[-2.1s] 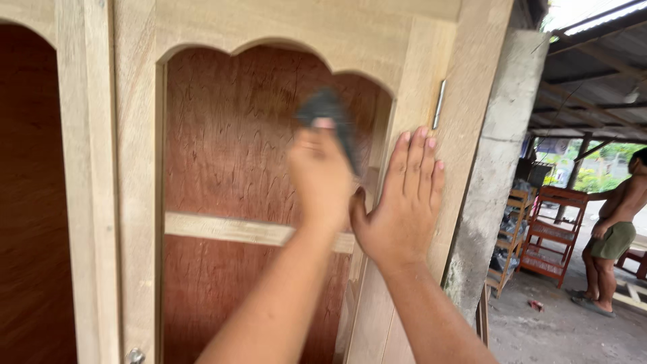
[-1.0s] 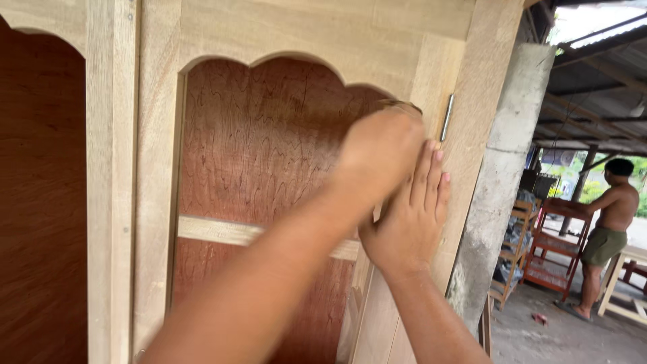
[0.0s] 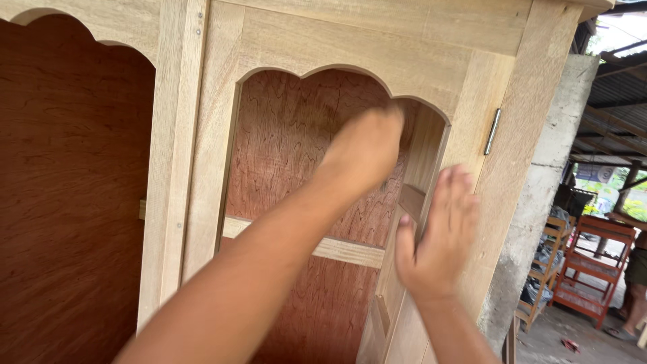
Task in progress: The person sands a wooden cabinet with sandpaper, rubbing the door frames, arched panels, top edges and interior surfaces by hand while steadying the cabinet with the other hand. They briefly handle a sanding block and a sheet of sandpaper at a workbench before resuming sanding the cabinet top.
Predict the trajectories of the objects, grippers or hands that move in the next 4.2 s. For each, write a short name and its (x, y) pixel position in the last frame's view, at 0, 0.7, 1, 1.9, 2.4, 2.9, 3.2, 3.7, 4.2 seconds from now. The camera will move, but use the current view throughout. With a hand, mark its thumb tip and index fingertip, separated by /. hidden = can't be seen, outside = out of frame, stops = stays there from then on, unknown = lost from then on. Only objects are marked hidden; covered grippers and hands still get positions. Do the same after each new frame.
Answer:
folded yellow and black sandpaper: (365, 113) (349, 141) (341, 92) (263, 143) (303, 203) (333, 40) (420, 35) (449, 17) (484, 45)
left hand: (385, 134)/(388, 132) (259, 113)/(250, 55) (273, 116)/(265, 59) (220, 119)/(216, 81) (221, 123)/(216, 87) (216, 124)/(214, 94) (214, 124)/(212, 95) (232, 121)/(228, 86) (237, 117)/(223, 62)
right hand: (403, 223)/(440, 174) (377, 128)/(364, 121) (358, 83)/(358, 77) (238, 135)/(259, 123) (311, 213)/(313, 201) (308, 69)/(317, 29) (364, 4)/outside (408, 35)/outside (462, 64)/(477, 25)

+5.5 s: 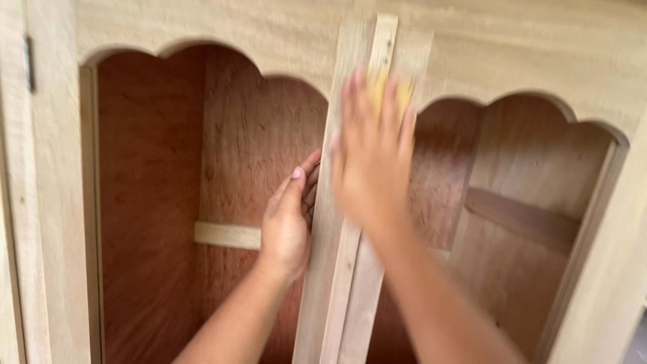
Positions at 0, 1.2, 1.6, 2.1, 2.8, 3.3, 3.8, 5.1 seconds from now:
folded yellow and black sandpaper: (388, 97) (394, 175) (409, 166) (355, 361) (574, 351) (549, 307) (595, 158) (578, 193)
left hand: (298, 171)/(322, 155) (318, 231)/(319, 250) (319, 230)/(322, 249) (316, 228)/(323, 240) (501, 320)/(490, 280) (496, 264)/(497, 256) (477, 272)/(467, 269) (585, 228)/(603, 175)
right hand: (337, 143)/(349, 92) (372, 227)/(382, 187) (375, 202)/(383, 161) (347, 353)/(355, 314) (534, 363)/(556, 329) (523, 325)/(530, 288) (567, 189)/(601, 144) (604, 183)/(591, 194)

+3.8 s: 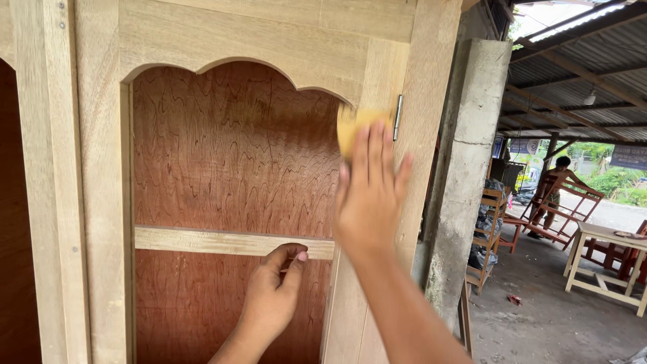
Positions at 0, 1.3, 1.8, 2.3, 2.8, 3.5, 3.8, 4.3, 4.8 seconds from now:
folded yellow and black sandpaper: (362, 131) (353, 166) (365, 162) (373, 125) (381, 131) (319, 96) (352, 194) (334, 295) (304, 297)
left hand: (301, 253)/(303, 250) (356, 199)/(357, 146) (365, 176)/(380, 153) (380, 136)/(383, 129) (372, 138)/(373, 138) (376, 110)/(377, 116) (337, 205)/(337, 202) (354, 192)/(314, 162) (335, 363)/(312, 330)
right hand: (343, 163)/(365, 118) (379, 157)/(377, 168) (402, 178)/(408, 166) (402, 183)/(412, 170) (399, 181)/(411, 170) (397, 177)/(413, 156) (418, 187)/(442, 153) (402, 229)/(415, 195) (347, 304)/(361, 268)

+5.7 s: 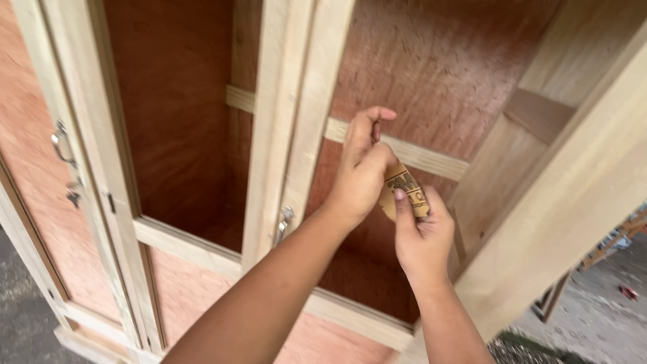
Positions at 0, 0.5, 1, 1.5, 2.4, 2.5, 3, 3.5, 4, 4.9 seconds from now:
folded yellow and black sandpaper: (402, 194) (260, 134) (244, 28) (264, 173) (268, 225) (259, 248) (302, 25) (324, 17) outside outside
left hand: (379, 150)/(385, 126) (227, 130)/(220, 122) (247, 28)/(262, 10) (276, 164)/(277, 139) (273, 226)/(284, 230) (268, 245)/(280, 241) (306, 51)/(302, 11) (313, 34)/outside outside outside
right hand: (398, 192)/(403, 188) (283, 151)/(286, 141) (285, 121)/(315, 96) (329, 118)/(349, 120) (332, 151)/(348, 150) (334, 156)/(346, 157) (333, 166)/(343, 167) (344, 166)/(369, 157) (324, 60)/(369, 15) outside

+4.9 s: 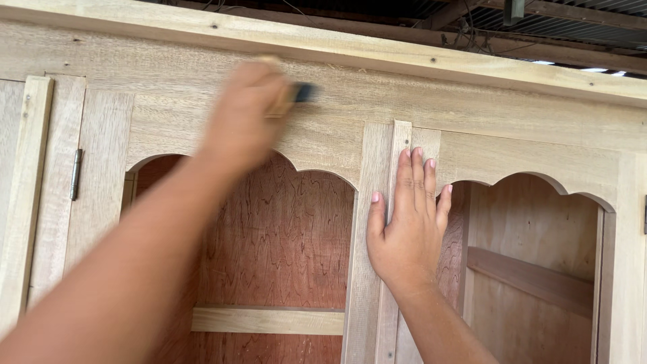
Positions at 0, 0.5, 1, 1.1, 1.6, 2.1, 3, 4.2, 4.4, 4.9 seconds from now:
folded yellow and black sandpaper: (283, 89) (394, 101) (131, 50) (219, 64) (261, 76) (376, 130) (413, 241) (389, 101) (395, 116) (395, 91)
left hand: (310, 97)/(287, 108) (383, 106)/(400, 92) (150, 69)/(152, 53) (225, 74)/(224, 56) (264, 92)/(267, 75) (358, 148)/(379, 128) (233, 176)/(229, 186) (229, 123)/(213, 91) (235, 124)/(220, 81) (219, 133)/(223, 77)
right hand: (379, 197)/(410, 152) (381, 197)/(411, 151) (380, 198)/(410, 152) (380, 198)/(410, 152) (390, 194)/(411, 152) (389, 197)/(406, 155) (423, 244)/(428, 218) (387, 139)/(377, 83) (397, 158)/(389, 103) (392, 143)/(385, 94)

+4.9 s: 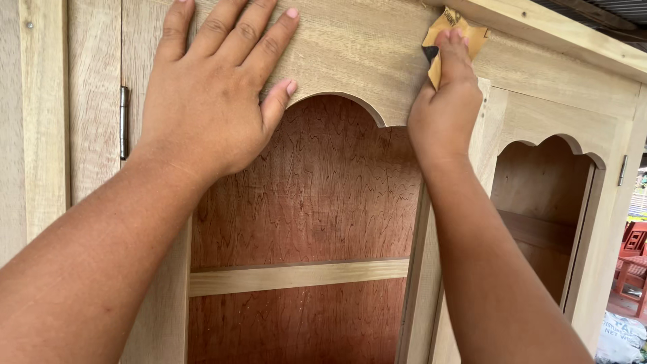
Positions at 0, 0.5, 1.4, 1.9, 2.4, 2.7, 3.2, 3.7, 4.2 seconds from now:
folded yellow and black sandpaper: (451, 44) (432, 52) (373, 71) (425, 62) (471, 56) (466, 95) (471, 72) (469, 55) (462, 63)
left hand: (291, 77)/(293, 4) (260, 85)/(253, 9) (264, 88)/(256, 12) (255, 89)/(247, 13) (249, 88)/(239, 9) (249, 83)/(237, 2) (250, 82)/(238, 1) (244, 84)/(235, 8) (243, 84)/(233, 9)
right hand: (436, 101)/(439, 48) (418, 107)/(418, 52) (373, 104)/(366, 59) (442, 93)/(430, 53) (469, 103)/(466, 52) (468, 126)/(462, 63) (463, 123)/(466, 64) (454, 111)/(463, 55) (448, 105)/(458, 43)

